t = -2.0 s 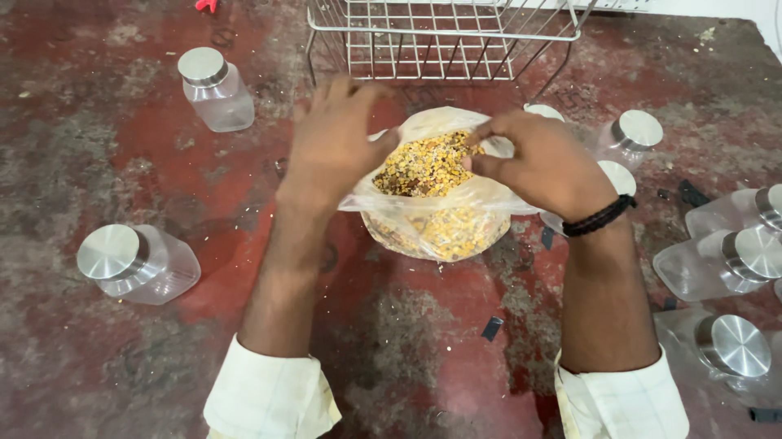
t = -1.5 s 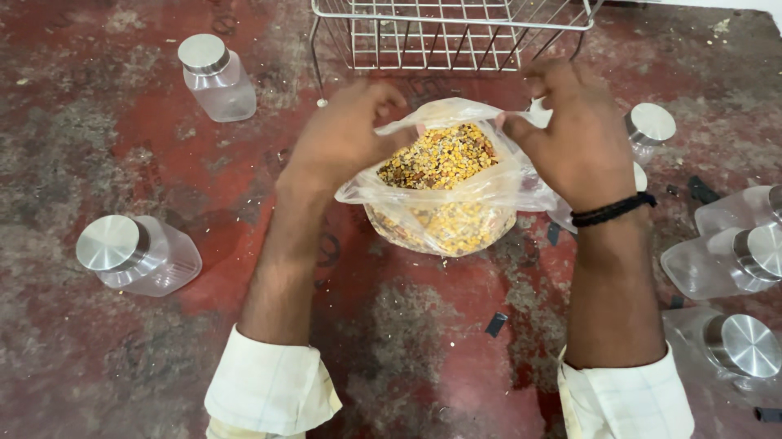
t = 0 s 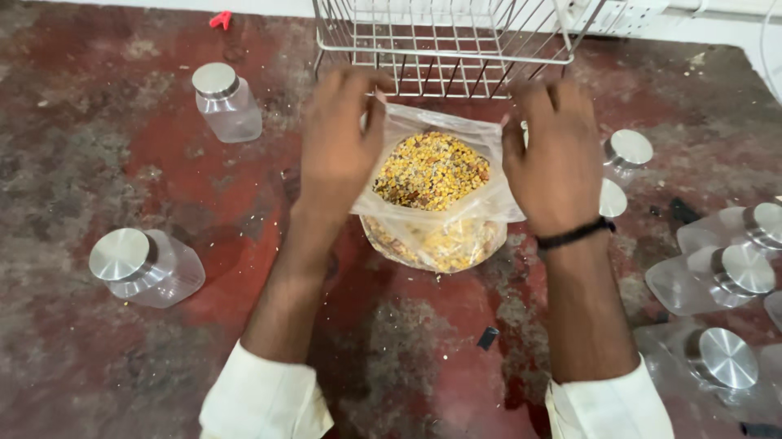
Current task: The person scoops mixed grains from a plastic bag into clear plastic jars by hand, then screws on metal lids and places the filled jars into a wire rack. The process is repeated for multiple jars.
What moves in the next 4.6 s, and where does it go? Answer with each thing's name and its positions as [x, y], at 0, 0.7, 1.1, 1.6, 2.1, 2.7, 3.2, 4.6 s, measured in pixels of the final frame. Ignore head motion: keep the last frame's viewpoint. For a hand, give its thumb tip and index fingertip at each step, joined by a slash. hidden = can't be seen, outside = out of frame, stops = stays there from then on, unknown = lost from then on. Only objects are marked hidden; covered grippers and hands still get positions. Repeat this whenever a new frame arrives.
plastic bag of mixed grains: [434, 189] [432, 204] [429, 209] [431, 193] [433, 197] stops
clear plastic jar: [581, 223] [581, 223] [581, 223] [581, 223] [581, 223] [581, 223] [581, 223] [501, 297]
round metal jar lid: [610, 198] [610, 198] [610, 198] [610, 198] [610, 198] [610, 198] [610, 198] [557, 287]
left hand: [375, 110]/[380, 93] [392, 257]/[401, 244] [380, 185]/[355, 146] [372, 139]/[382, 145] [391, 196]/[386, 157] [441, 258]/[444, 210] [469, 284]/[483, 241] [505, 368]/[516, 278]
right hand: [512, 117]/[518, 94] [502, 247]/[496, 233] [497, 220]/[518, 187] [496, 118]/[500, 110] [475, 204]/[496, 162] [472, 225]/[488, 162] [521, 237]/[536, 163] [602, 334]/[557, 326]

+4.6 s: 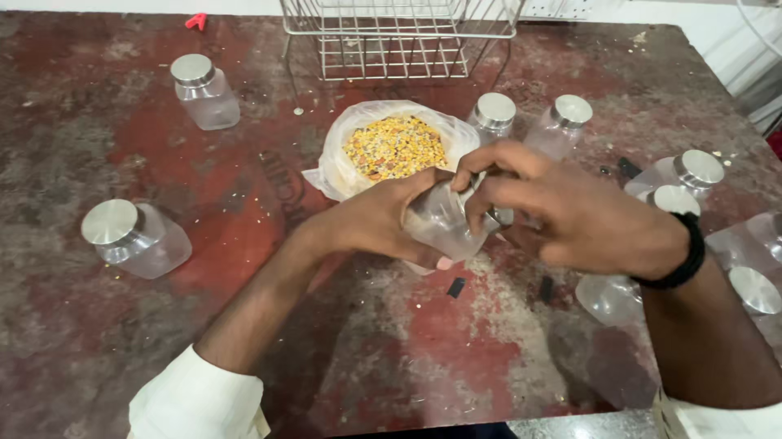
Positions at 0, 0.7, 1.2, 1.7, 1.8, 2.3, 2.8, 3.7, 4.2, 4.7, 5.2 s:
clear plastic jar: [445, 221] [282, 142] [288, 145] [287, 142] [285, 142] [279, 145] [371, 86] [406, 113] stops
round metal jar lid: [486, 201] [509, 200] [504, 187] stops
left hand: [440, 267]/[454, 200] [313, 153]/[247, 115] [318, 154]/[254, 111] [316, 150]/[255, 110] [316, 151]/[255, 111] [310, 151]/[247, 115] [381, 113]/[336, 40] [405, 142]/[382, 66] stops
right hand: [519, 232]/[479, 224] [497, 214]/[515, 178] [354, 114]/[365, 109] [343, 118]/[363, 122] [347, 112]/[368, 121] [390, 41]/[397, 61] [433, 2]/[448, 31] outside/[462, 2] outside/[454, 2] outside/[445, 6] outside/[432, 3]

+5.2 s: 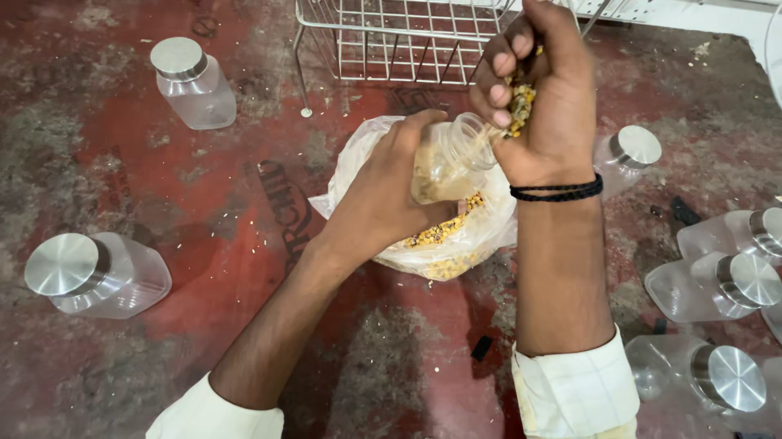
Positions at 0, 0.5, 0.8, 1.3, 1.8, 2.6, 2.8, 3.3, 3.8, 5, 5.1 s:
plastic bag of mixed grains: [434, 215] [434, 215] [434, 215] [418, 218] [425, 236] [403, 203] [403, 201] [390, 203] stops
clear plastic jar: [452, 160] [450, 159] [422, 121] [355, 75] [406, 140] [330, 175] [333, 173] [346, 183] [318, 169] [371, 191] [381, 192]
left hand: [461, 213]/[437, 113] [458, 213]/[438, 112] [444, 178]/[404, 79] [388, 121]/[320, 23] [421, 186]/[379, 96] [356, 199]/[300, 141] [360, 200]/[304, 142] [382, 206]/[306, 143] [355, 184]/[270, 138] [400, 219]/[332, 155] [404, 224]/[345, 158]
right hand: [540, 0]/[530, 52] [518, 20]/[527, 84] [556, 11]/[566, 74] [421, 163]/[413, 148] [468, 185]/[459, 164] [419, 150]/[428, 138] [394, 156]/[408, 151] [382, 176]/[393, 171] [421, 89]/[446, 125] [483, 20]/[513, 85] [480, 21]/[508, 87]

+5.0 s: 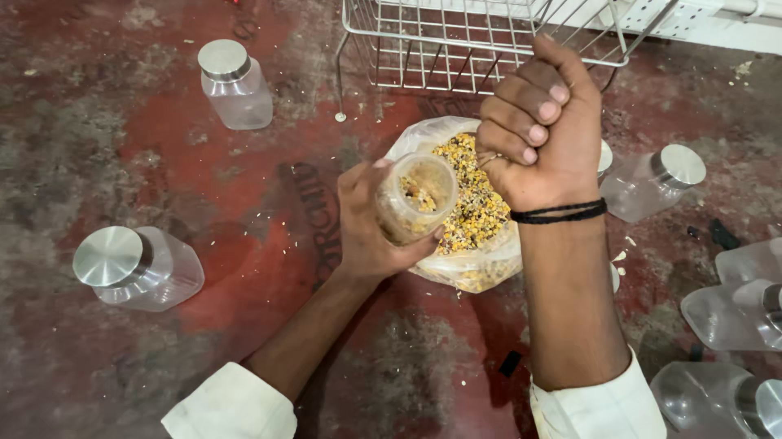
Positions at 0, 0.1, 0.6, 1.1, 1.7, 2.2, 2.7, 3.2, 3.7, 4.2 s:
clear plastic jar: [414, 199] [423, 201] [430, 200] stops
left hand: [440, 227]/[381, 162] [442, 233]/[392, 166] [442, 235]/[399, 160] [443, 238]/[403, 171] [448, 239]/[409, 157] stops
right hand: [542, 35]/[571, 100] [540, 35]/[566, 101] [519, 39]/[537, 105] [524, 41]/[542, 102] [518, 45]/[535, 102] [514, 47]/[534, 106] [511, 45]/[532, 108] [504, 49]/[522, 105] [502, 49]/[516, 103] [480, 61]/[503, 117]

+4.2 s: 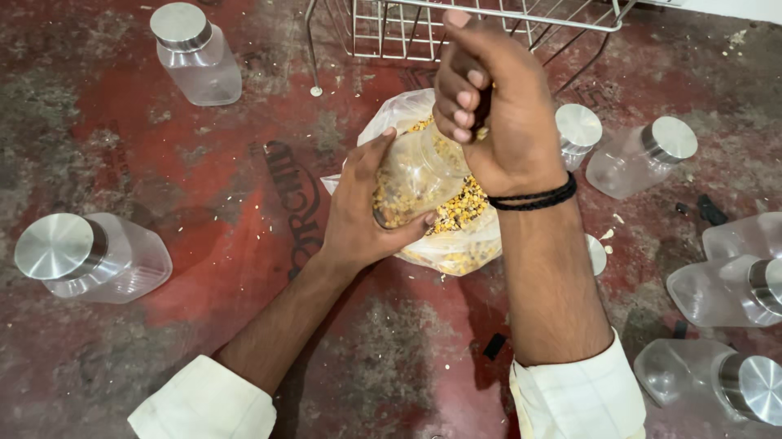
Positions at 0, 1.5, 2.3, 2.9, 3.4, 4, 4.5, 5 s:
clear plastic jar: [419, 174] [355, 141] [360, 137] [363, 138] [368, 139] [377, 146] [407, 164] [410, 163]
left hand: [433, 217]/[389, 131] [379, 177]/[300, 115] [385, 175]/[307, 111] [388, 177]/[311, 114] [392, 178]/[312, 112] [401, 185]/[321, 114] [423, 203]/[368, 130] [426, 206]/[376, 125]
right hand: [467, 17]/[491, 84] [416, 174]/[390, 143] [411, 173]/[409, 146] [417, 144]/[436, 141] [416, 170]/[412, 150] [472, 70]/[484, 108] [506, 27]/[522, 77] outside/[513, 40]

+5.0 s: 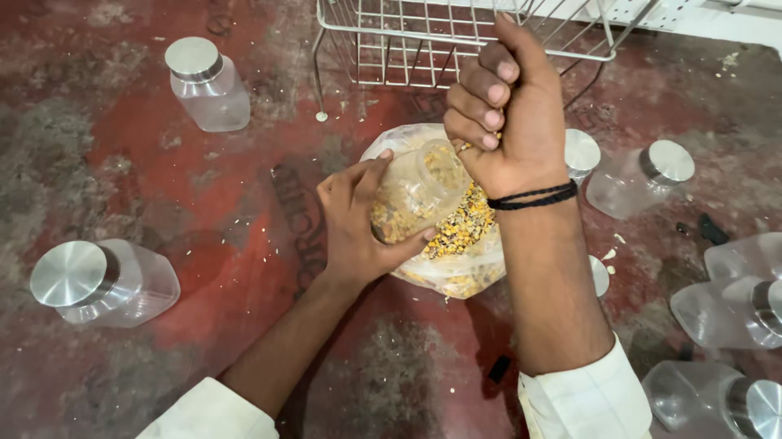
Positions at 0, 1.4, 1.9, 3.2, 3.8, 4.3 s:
clear plastic jar: [417, 191] [416, 193] [414, 193] [371, 174] [366, 168] [366, 170]
left hand: [433, 233]/[384, 156] [434, 232]/[386, 157] [436, 233]/[387, 155] [398, 210]/[320, 150] [395, 206]/[315, 149] [396, 209]/[313, 145]
right hand: [503, 20]/[515, 79] [477, 35]/[489, 96] [461, 52]/[488, 110] [462, 195]/[437, 183] [423, 206]/[418, 170] [413, 207]/[406, 181]

